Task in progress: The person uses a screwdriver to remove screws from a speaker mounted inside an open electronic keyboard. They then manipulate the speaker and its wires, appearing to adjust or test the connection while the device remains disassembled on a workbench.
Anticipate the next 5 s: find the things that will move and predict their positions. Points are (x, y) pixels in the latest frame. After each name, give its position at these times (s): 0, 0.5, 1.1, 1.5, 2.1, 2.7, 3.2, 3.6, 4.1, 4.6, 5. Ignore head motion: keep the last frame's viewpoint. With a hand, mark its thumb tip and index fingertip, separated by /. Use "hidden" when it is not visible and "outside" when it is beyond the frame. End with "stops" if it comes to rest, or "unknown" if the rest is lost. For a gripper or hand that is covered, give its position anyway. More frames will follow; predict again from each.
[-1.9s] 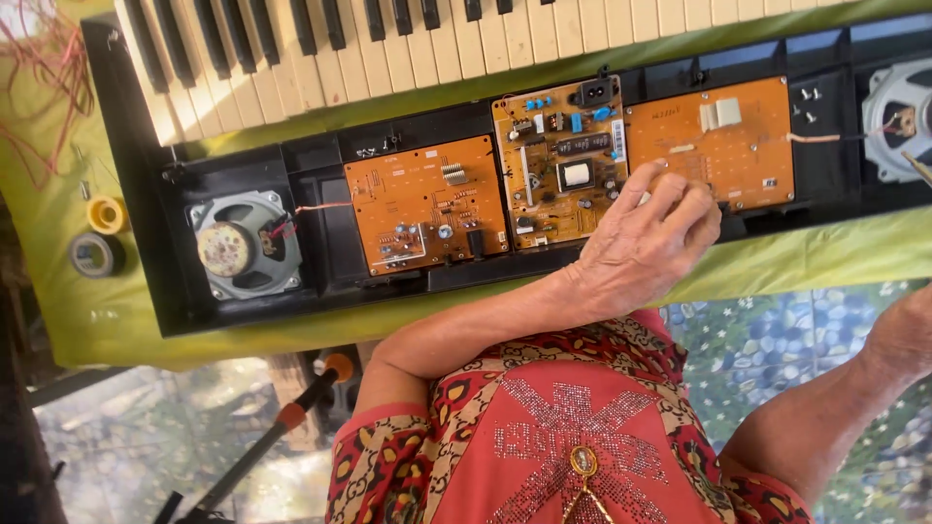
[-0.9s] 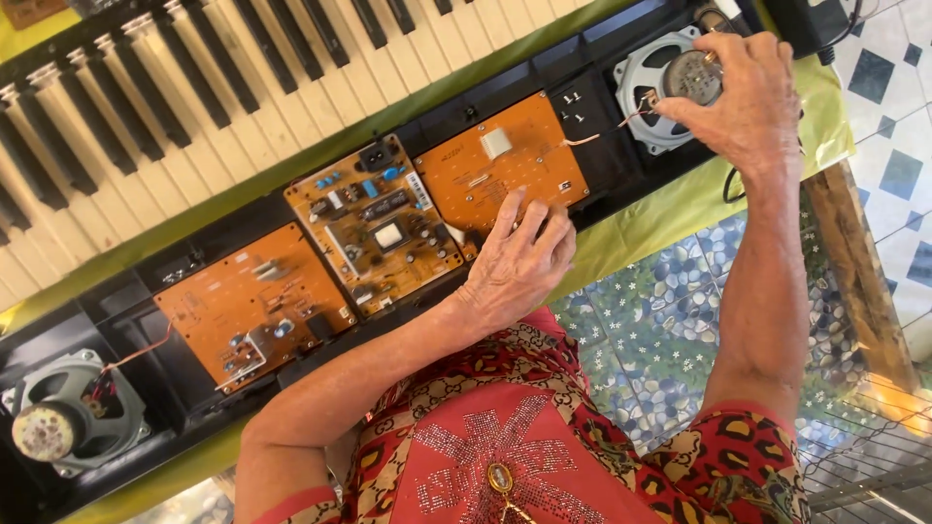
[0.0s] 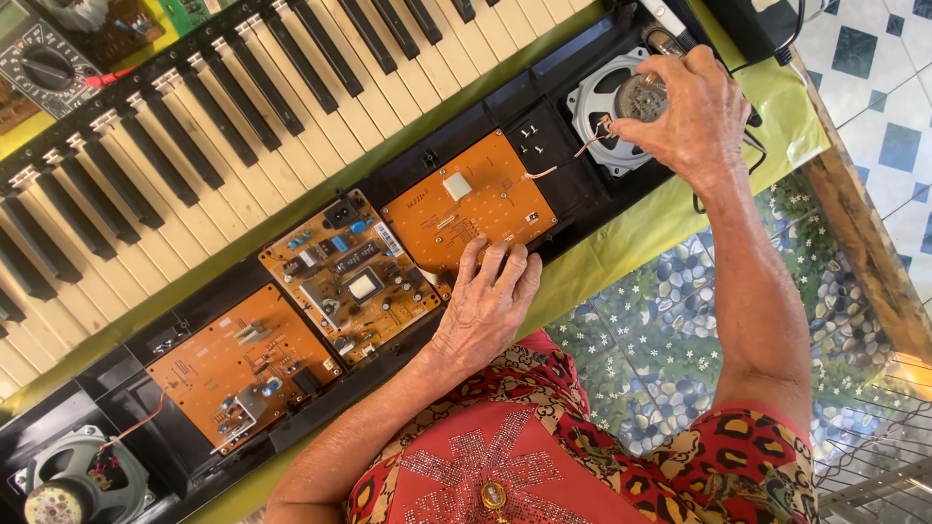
screwdriver with brass cap: hidden hidden (615, 107) (533, 128) (609, 69) (631, 59) (627, 60) (625, 62) (629, 68) (628, 69) (630, 82)
right hand: (614, 124)/(643, 67) (608, 123)/(644, 67) (551, 125)/(548, 121) (533, 136)/(540, 118) (549, 91)/(561, 88) (580, 86)/(582, 82) (572, 92)/(573, 80) (564, 96)/(579, 80) (564, 90)/(584, 84) (568, 105)/(578, 81) (567, 99)/(588, 87)

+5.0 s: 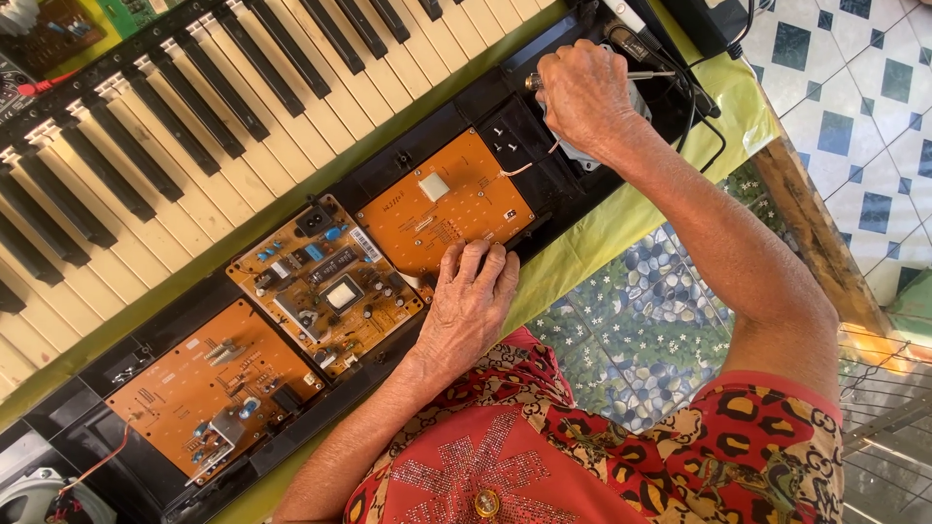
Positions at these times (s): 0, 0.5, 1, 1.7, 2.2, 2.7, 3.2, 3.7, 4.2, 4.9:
left hand: (502, 280)/(511, 254) (503, 279)/(511, 254) (502, 282)/(512, 255) (505, 280)/(512, 254) (504, 280)/(512, 254) (503, 278)/(511, 254) (496, 278)/(511, 253) (535, 298)/(522, 247) (498, 110)/(518, 102) (515, 97)/(532, 104)
right hand: (537, 97)/(557, 85) (562, 87)/(565, 98) (536, 88)/(567, 88) (533, 103)/(561, 84) (553, 80)/(563, 97) (533, 94)/(565, 86) (551, 98)/(554, 81) (532, 93)/(563, 75) unknown

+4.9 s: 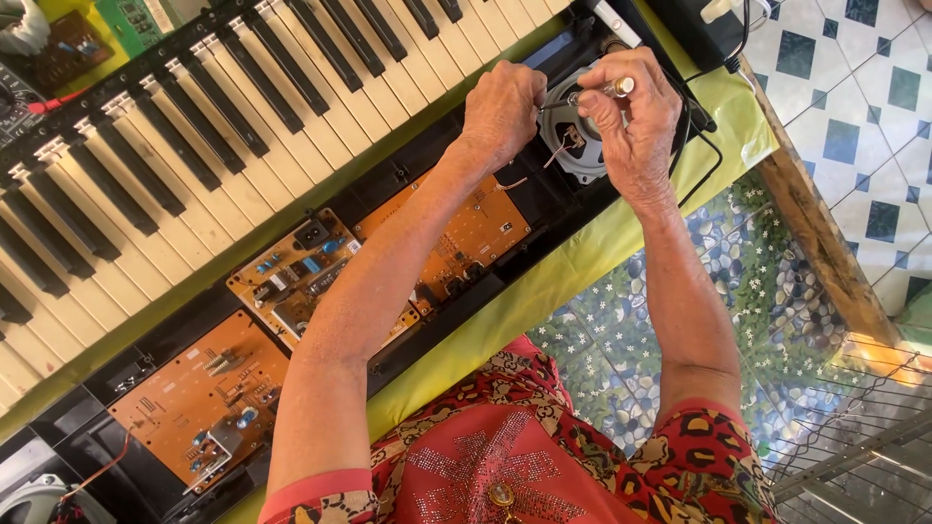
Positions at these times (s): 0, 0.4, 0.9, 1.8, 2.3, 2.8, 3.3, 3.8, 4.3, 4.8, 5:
screwdriver with brass cap: (585, 96) (586, 98) (569, 85) (580, 66) (573, 73) (583, 71) (564, 71) (579, 75) (567, 79) (574, 85) (596, 107)
left hand: (515, 108)/(532, 115) (514, 103)/(528, 112) (532, 95)/(540, 115) (551, 82)/(546, 101) (571, 93)/(561, 103) (566, 108)/(553, 115) (552, 106)/(542, 109) (554, 100)/(546, 108) (549, 99)/(544, 108) (535, 110)/(538, 109) (498, 132)/(496, 135)
right hand: (589, 85)/(588, 79) (587, 82)/(592, 80) (568, 81)/(576, 58) (553, 59)/(587, 50) (560, 46)/(573, 45) (569, 50)/(571, 45) (571, 69)/(561, 35) (559, 59)/(587, 53) (571, 55)/(563, 56) (598, 62)/(596, 59) (614, 108)/(610, 91)

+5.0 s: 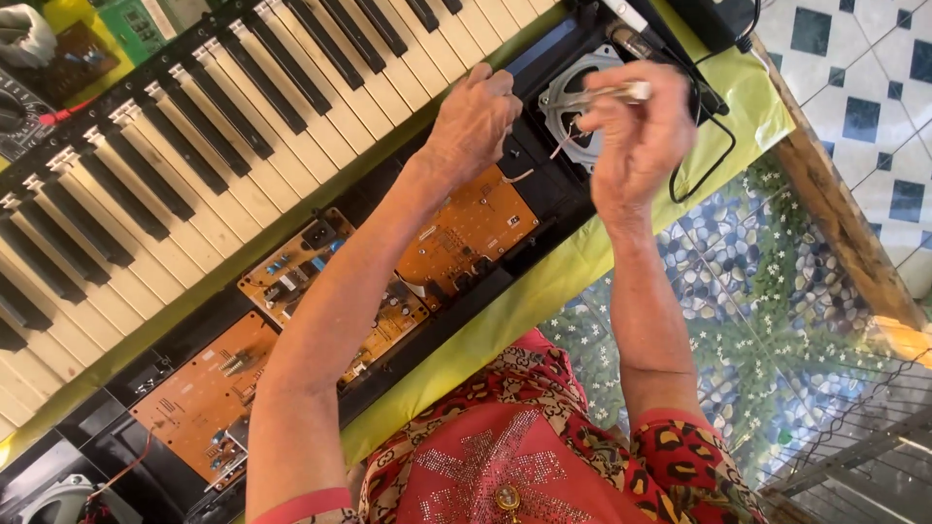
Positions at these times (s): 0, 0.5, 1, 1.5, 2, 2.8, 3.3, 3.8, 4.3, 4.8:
screwdriver with brass cap: (597, 96) (677, 111) (620, 159) (632, 198) (689, 145) (669, 47) (665, 46) stops
small silver screw: hidden hidden (573, 135) (580, 167) (634, 120) hidden hidden hidden hidden hidden
left hand: (501, 126)/(499, 130) (504, 131)/(496, 132) (571, 140)/(569, 142) (583, 173)/(577, 143) (592, 182)/(599, 157) (600, 269)/(603, 251) (590, 264)/(599, 253) (591, 265)/(597, 255) (584, 264)/(596, 255) (583, 264)/(591, 260)
right hand: (615, 96)/(611, 79) (708, 109)/(707, 102) (579, 138)/(580, 133) (584, 176)/(587, 169) (636, 117)/(638, 115) (596, 49)/(608, 33) (592, 51)/(613, 23) (591, 54)/(614, 25) (588, 44)/(619, 35) unknown

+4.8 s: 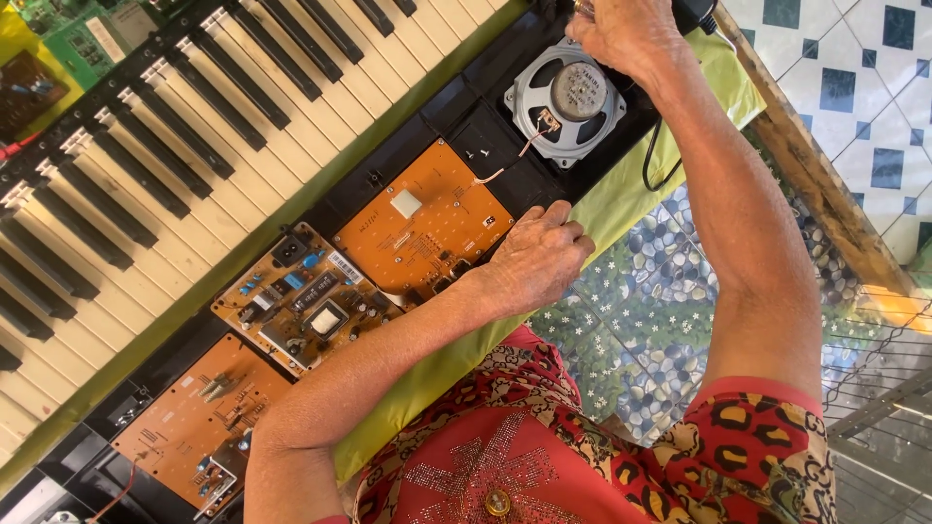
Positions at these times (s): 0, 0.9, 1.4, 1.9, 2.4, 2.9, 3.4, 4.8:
screwdriver with brass cap: (627, 36) (630, 33) (618, 29) (620, 27) (623, 24) (623, 26) (604, 29) (617, 23)
left hand: (563, 262)/(571, 257) (568, 268)/(573, 256) (589, 291)/(593, 268) (573, 47)/(589, 37) (549, 64)/(576, 33) (550, 68)/(574, 39) (548, 71)/(578, 47) (545, 63)/(577, 39)

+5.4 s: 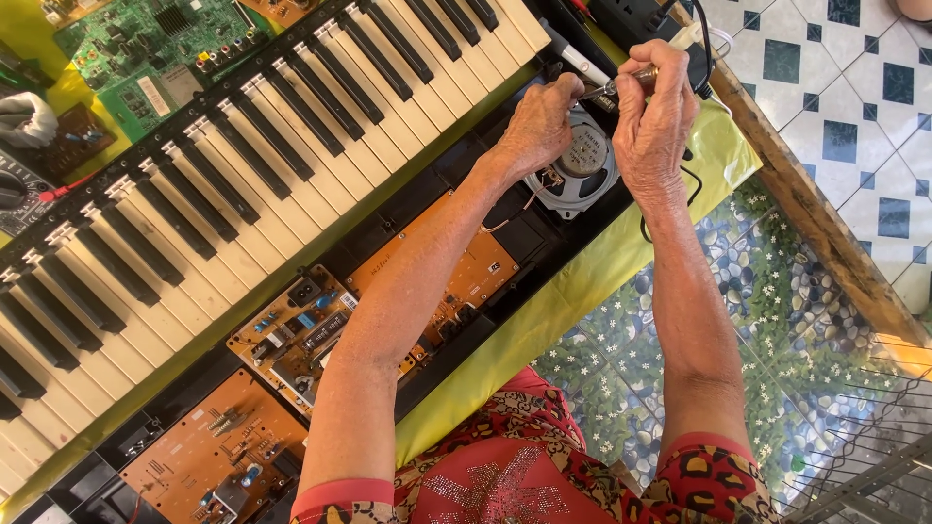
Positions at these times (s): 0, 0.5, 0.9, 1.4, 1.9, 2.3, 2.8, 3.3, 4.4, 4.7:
screwdriver with brass cap: (615, 87) (616, 79) (609, 78) (617, 72) (616, 74) (612, 77) (612, 66) (616, 64) (552, 155) (577, 177)
left hand: (551, 118)/(581, 99) (551, 120)/(582, 100) (554, 118)/(584, 98) (576, 107)/(588, 100) (608, 95)/(601, 99) (600, 97)/(602, 96) (610, 95)/(605, 84) (611, 98)/(602, 79) (473, 204)/(470, 207) (471, 213)/(473, 209)
right hand: (631, 69)/(631, 58) (626, 63)/(631, 54) (624, 67)/(618, 47) (628, 38)/(634, 34) (616, 59)/(617, 56) (622, 65)/(608, 49) (619, 54)/(623, 46) (626, 37)/(631, 35) (562, 149)/(569, 134) (591, 184)/(597, 157)

